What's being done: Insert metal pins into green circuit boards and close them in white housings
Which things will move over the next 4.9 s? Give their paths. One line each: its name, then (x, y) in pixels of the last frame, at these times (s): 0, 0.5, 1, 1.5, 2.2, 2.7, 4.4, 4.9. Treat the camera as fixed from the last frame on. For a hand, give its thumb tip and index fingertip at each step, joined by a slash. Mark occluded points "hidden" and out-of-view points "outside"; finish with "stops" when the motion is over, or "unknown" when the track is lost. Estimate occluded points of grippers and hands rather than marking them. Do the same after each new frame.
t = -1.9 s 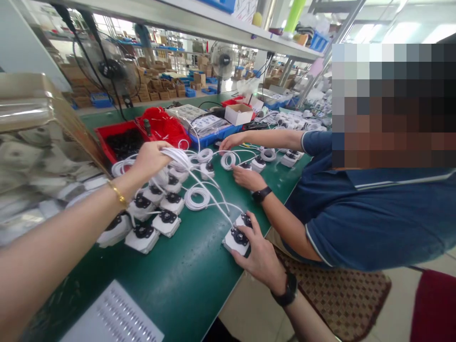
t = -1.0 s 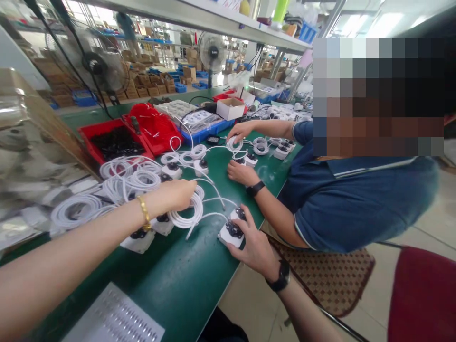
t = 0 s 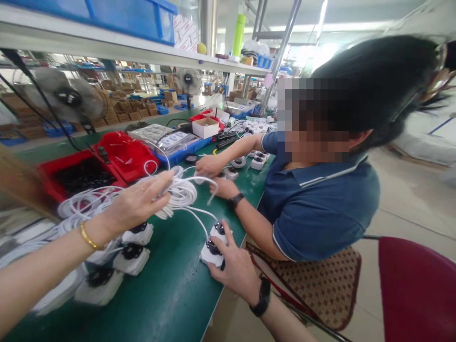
pair of white housings with coiled cables: (214, 246) (218, 234) (217, 240) (217, 241) (212, 218) (218, 196) (202, 176) (202, 176)
white housing with black mount and cable: (178, 190) (178, 190) (178, 190) (178, 190) (178, 190) (178, 190) (178, 190) (181, 207)
left hand: (160, 197)/(169, 198) (157, 198)/(168, 203) (158, 198)/(169, 203) (160, 199)/(168, 204) (167, 169)/(173, 170) (188, 159)/(195, 154) (106, 171)/(108, 176) (152, 197)/(148, 196)
right hand: (214, 265)/(211, 242) (215, 259)/(211, 235) (215, 263)/(211, 239) (215, 264)/(211, 240) (206, 238)/(207, 220) (217, 207)/(219, 195) (158, 163)/(160, 159) (174, 202)/(175, 196)

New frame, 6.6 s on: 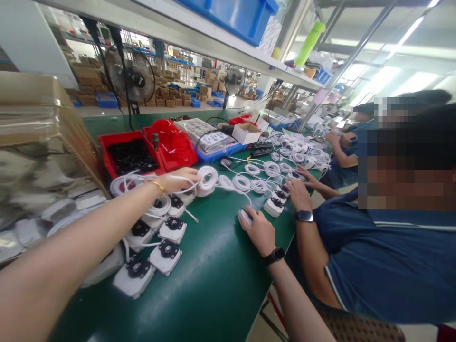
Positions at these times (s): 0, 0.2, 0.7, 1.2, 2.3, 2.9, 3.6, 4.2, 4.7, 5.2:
white housing with black mount and cable: (246, 218) (245, 218) (246, 220) (248, 224) (248, 224) (223, 209) (206, 196) stops
pair of white housings with coiled cables: (168, 244) (168, 244) (168, 244) (168, 244) (168, 244) (168, 244) (168, 244) (164, 256) (162, 264) (156, 272)
black tweezers: hidden hidden (215, 184) hidden hidden hidden (185, 247) hidden hidden hidden
left hand: (205, 181)/(207, 187) (203, 176)/(204, 183) (203, 216)/(207, 217) (205, 225)/(208, 227) (174, 165)/(172, 157) (196, 205)/(192, 180) (132, 205)/(132, 208) (92, 260)/(104, 246) (137, 199)/(129, 196) (91, 222)/(87, 198)
right hand: (243, 216)/(246, 208) (243, 217)/(246, 209) (216, 192)/(219, 194) (213, 209)/(211, 205) unknown

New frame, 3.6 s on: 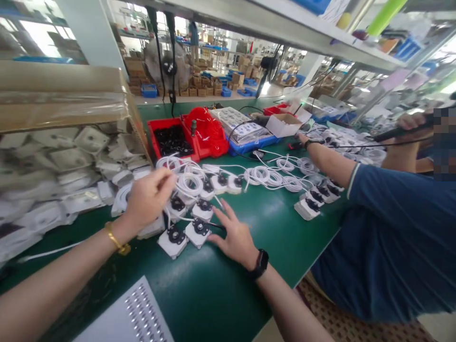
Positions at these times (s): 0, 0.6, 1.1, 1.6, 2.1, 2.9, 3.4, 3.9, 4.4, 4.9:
pair of white housings with coiled cables: (200, 223) (198, 229) (197, 235) (195, 239) (200, 244) (204, 239) (203, 235) (203, 235) (203, 234) (205, 238)
left hand: (179, 180)/(178, 184) (147, 219)/(154, 211) (178, 177)/(172, 173) (153, 188)/(150, 169) (155, 202)/(139, 165) (129, 211)/(129, 210) (163, 178)/(163, 171) (185, 181)/(186, 179) (179, 186)/(194, 184) (156, 206)/(166, 199)
right hand: (214, 229)/(217, 205) (191, 240)/(203, 215) (191, 250)/(200, 221) (190, 250)/(200, 221) (196, 253)/(204, 231) (200, 251)/(208, 230) (199, 250)/(206, 229) (199, 250)/(205, 229) (198, 252)/(207, 228) (197, 257)/(208, 232)

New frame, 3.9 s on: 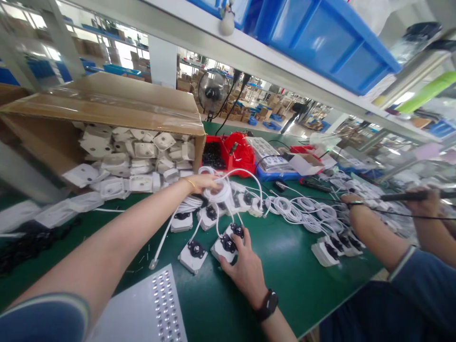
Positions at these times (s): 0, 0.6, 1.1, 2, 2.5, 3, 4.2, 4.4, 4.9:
pair of white housings with coiled cables: (229, 242) (228, 242) (230, 244) (282, 234) (272, 211) stops
white housing with black mount and cable: (193, 256) (193, 256) (193, 256) (193, 256) (197, 257) (197, 260) (263, 260) (288, 248) (282, 227)
black tweezers: hidden hidden hidden hidden hidden (254, 251) hidden hidden (301, 230)
left hand: (227, 191)/(225, 189) (219, 193)/(231, 195) (210, 203)/(214, 201) (305, 199)/(306, 192) (244, 225)/(246, 216) (204, 273)/(213, 250) (265, 226)/(271, 226) (288, 214)/(293, 209) (179, 232)/(178, 225)
right hand: (224, 255)/(230, 238) (223, 256)/(232, 237) (223, 260)/(233, 241) (277, 238)/(287, 231) (275, 211)/(280, 211) (248, 252)/(246, 238) (261, 270)/(268, 251) (285, 253)/(294, 242) (286, 226)/(291, 219)

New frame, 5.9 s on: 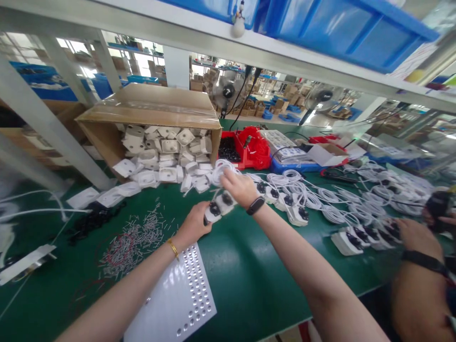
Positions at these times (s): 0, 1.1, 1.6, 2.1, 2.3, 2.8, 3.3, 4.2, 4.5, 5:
white housing with black mount and cable: (212, 213) (218, 197) (219, 197) (221, 196) (222, 196) (223, 195) (227, 189) stops
white housing with black mount and cable: (226, 201) (225, 196) (227, 197) (228, 196) (228, 196) (228, 196) hidden hidden (234, 192) (234, 192)
black tweezers: hidden hidden hidden hidden hidden hidden (255, 201) (276, 173) hidden hidden
left hand: (209, 221)/(212, 204) (223, 204)/(218, 187) (224, 203)/(217, 187) (222, 203)/(221, 194) (222, 202)/(221, 192) (223, 202)/(220, 192) (246, 205)/(253, 199) (239, 200)/(247, 190) (219, 205)/(222, 187) (222, 201)/(222, 184)
right hand: (226, 181)/(221, 179) (264, 202)/(265, 199) (270, 208)/(271, 207) (295, 220)/(300, 217) (292, 213)/(296, 211) (295, 198)/(288, 198) (258, 206)/(258, 205) (271, 179)/(271, 176) (274, 198)/(277, 191) (280, 194)/(279, 194)

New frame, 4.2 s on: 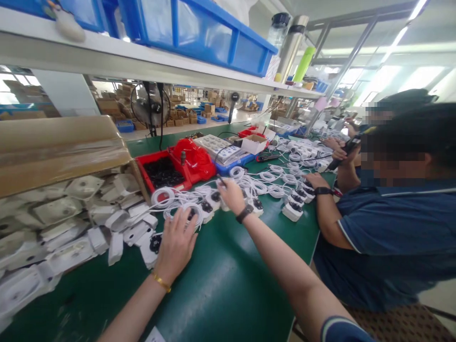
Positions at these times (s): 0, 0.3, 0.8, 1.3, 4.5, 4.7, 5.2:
black tweezers: (222, 181) hidden hidden hidden outside hidden hidden
left hand: (194, 232)/(198, 216) (171, 254)/(166, 230) (176, 243)/(166, 224) (176, 243)/(167, 224) unknown
right hand: (219, 188)/(219, 185) (229, 206)/(229, 197) (233, 198)/(232, 198) (248, 192)/(252, 191) unknown

